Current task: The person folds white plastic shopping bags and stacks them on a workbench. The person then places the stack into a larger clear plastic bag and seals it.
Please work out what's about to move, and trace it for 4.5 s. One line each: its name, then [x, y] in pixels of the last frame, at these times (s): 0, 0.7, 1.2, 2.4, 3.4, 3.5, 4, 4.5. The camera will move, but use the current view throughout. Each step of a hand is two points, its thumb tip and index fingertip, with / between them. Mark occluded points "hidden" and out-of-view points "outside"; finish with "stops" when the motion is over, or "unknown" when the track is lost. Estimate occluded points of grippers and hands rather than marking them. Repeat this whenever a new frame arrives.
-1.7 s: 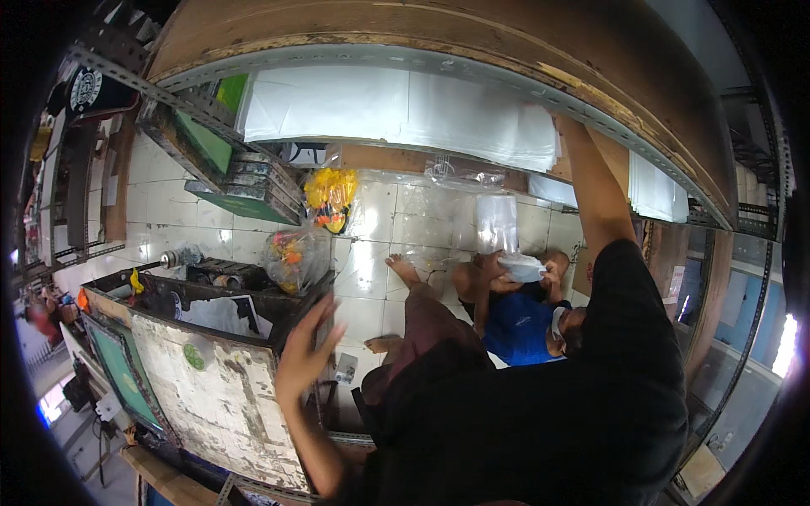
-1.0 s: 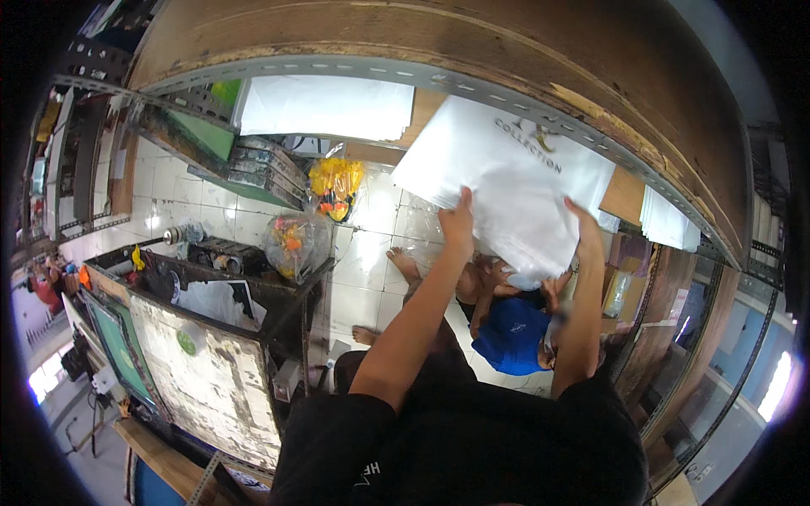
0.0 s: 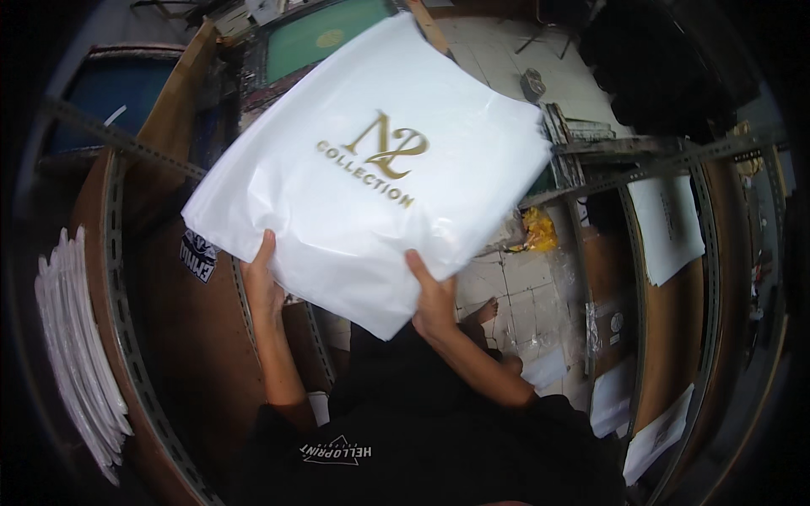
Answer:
stack of white gold-logo shopping bags: [367, 175] [332, 209] [422, 193] [472, 193] hidden hidden hidden hidden
stack of white gold-logo shopping bags: [667, 228] [667, 228] [654, 230] [649, 267] [481, 182] [394, 163] [331, 202] [337, 197]
left hand: [274, 229]/[266, 219] [255, 245]/[246, 247] [438, 216]/[426, 196] [621, 261]/[614, 257] [322, 241]/[308, 234] [253, 249]/[244, 241] [273, 268]/[273, 269] [304, 137]/[288, 120]
right hand: [411, 254]/[419, 240] [391, 281]/[392, 278] [663, 280]/[662, 291] [639, 307]/[632, 304] [557, 177]/[546, 164] [480, 139]/[472, 130] [389, 189]/[406, 202] [530, 308]/[535, 303]

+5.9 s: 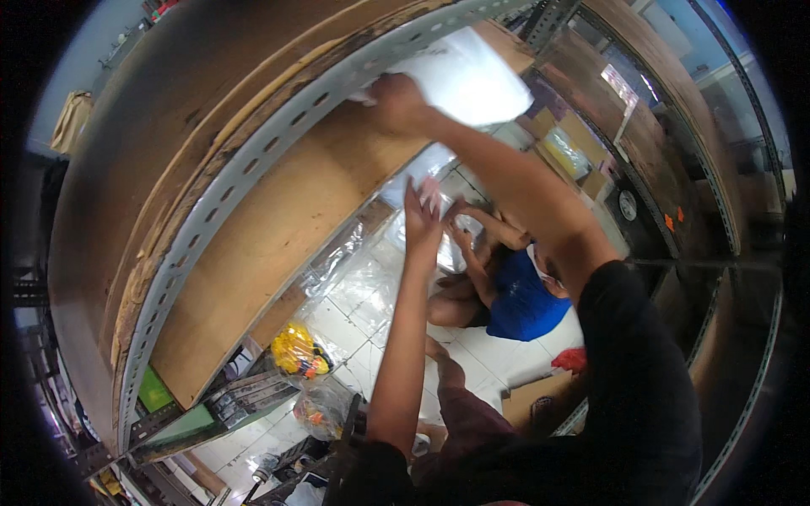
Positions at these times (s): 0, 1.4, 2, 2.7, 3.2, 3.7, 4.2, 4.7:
stack of white gold-logo shopping bags: [458, 78] outside outside outside outside outside outside outside
left hand: [441, 199]/[413, 175] outside outside outside outside outside outside outside
right hand: [377, 108]/[377, 99] outside outside outside outside outside outside outside

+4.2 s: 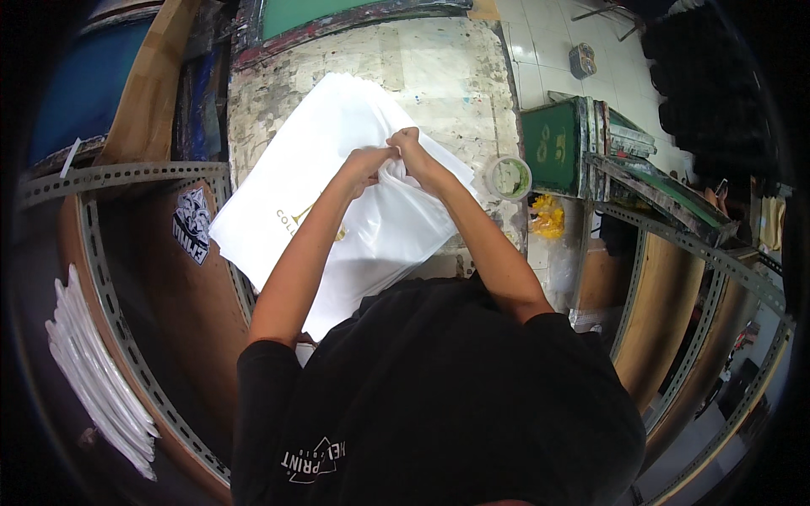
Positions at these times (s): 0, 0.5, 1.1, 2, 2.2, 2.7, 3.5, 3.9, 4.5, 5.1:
left hand: [400, 149]/[390, 159] [409, 136]/[403, 149] [376, 146]/[389, 151] [356, 148]/[381, 154] [363, 148]/[381, 155] [389, 156]/[395, 165] [380, 140]/[399, 154] [362, 157]/[376, 166] [358, 148]/[379, 166] [384, 136]/[380, 156]
right hand: [388, 138]/[398, 139] [393, 123]/[413, 118] [412, 138]/[429, 123] [395, 176]/[402, 155] [381, 184]/[385, 162] [375, 202]/[396, 159] [404, 148]/[418, 144] [371, 192]/[380, 166] [387, 147]/[385, 158] [381, 161]/[384, 149]

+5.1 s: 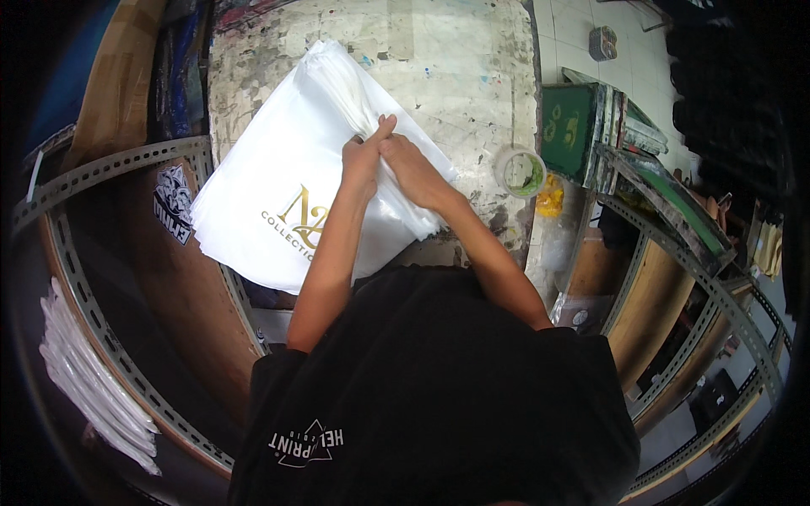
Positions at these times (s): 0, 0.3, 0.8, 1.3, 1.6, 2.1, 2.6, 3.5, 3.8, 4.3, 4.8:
stack of white gold-logo shopping bags: [319, 173] [319, 172] [318, 169] [313, 173] [313, 172] [316, 172] [315, 174] [303, 190] [307, 200] [317, 201] [311, 204]
left hand: [386, 114]/[379, 131] [360, 124]/[379, 130] [360, 128]/[379, 135] [351, 124]/[369, 126] [356, 113]/[362, 132] [359, 123]/[375, 130] [359, 134]/[368, 142] [398, 148]/[375, 136] [430, 162]/[384, 144] [445, 161]/[400, 143] [369, 152]/[369, 148]
right hand: [381, 144]/[384, 126] [383, 129]/[395, 118] [393, 128]/[400, 124] [370, 119]/[388, 108] [366, 132]/[377, 113] [366, 173]/[373, 128] [372, 129]/[392, 107] [337, 146]/[357, 92] [345, 142]/[359, 98] [367, 139]/[371, 111] [365, 140]/[360, 127]

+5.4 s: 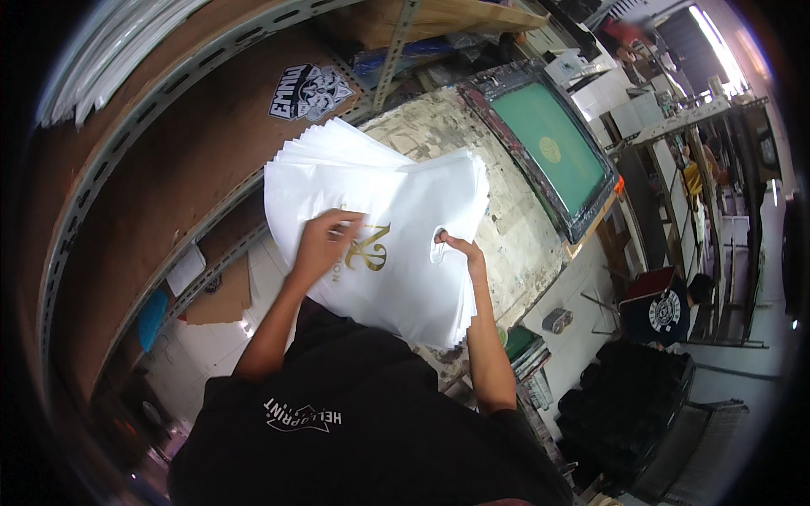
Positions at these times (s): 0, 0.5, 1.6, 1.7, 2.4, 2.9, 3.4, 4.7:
stack of white gold-logo shopping bags: [380, 234] [449, 223] [407, 226] [407, 232] [485, 229] [535, 341] [457, 248] [398, 221]
left hand: [358, 224]/[361, 219] [302, 222]/[306, 210] [346, 166]/[334, 162] [342, 173]/[338, 173] [350, 186]/[352, 200] [457, 267]/[458, 284] [364, 169]/[358, 157] [317, 184]/[308, 175]
right hand: [450, 240]/[442, 232] [608, 206]/[583, 221] [481, 265]/[471, 265] [477, 272]/[470, 271] [518, 233]/[517, 242] [630, 443]/[559, 391] [574, 341]/[570, 322] [463, 262]/[486, 279]

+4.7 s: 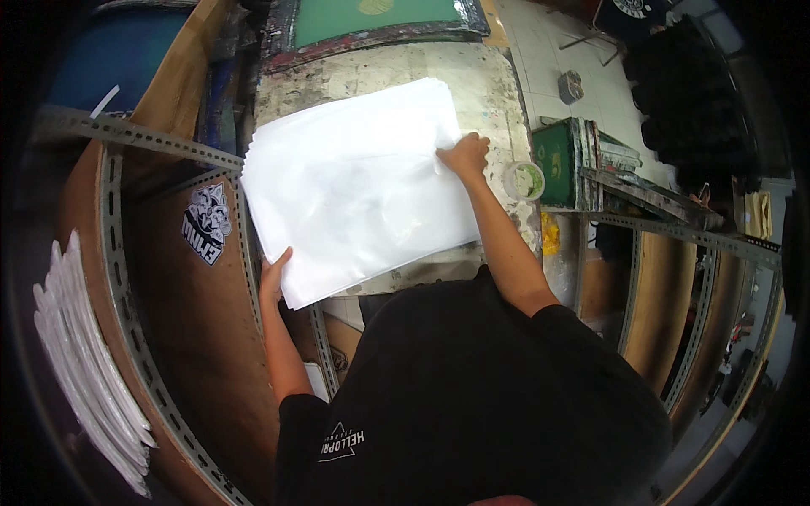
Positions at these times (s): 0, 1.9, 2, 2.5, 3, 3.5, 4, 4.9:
stack of white gold-logo shopping bags: [361, 192] [370, 207] [375, 204] [375, 201] [404, 187] [424, 176] [412, 115] [398, 103]
left hand: [289, 248]/[282, 248] [294, 242]/[290, 245] [294, 242]/[288, 246] [289, 251]/[299, 246] [400, 208]/[365, 196] [414, 189]/[394, 183] [447, 189]/[352, 148] [396, 101]/outside
right hand: [437, 153]/[471, 140] [452, 163]/[459, 159] [450, 169]/[455, 174] [456, 157]/[458, 161] [445, 152]/[449, 156] [463, 139]/[437, 153] [405, 184]/[421, 140] [384, 197]/[417, 123]

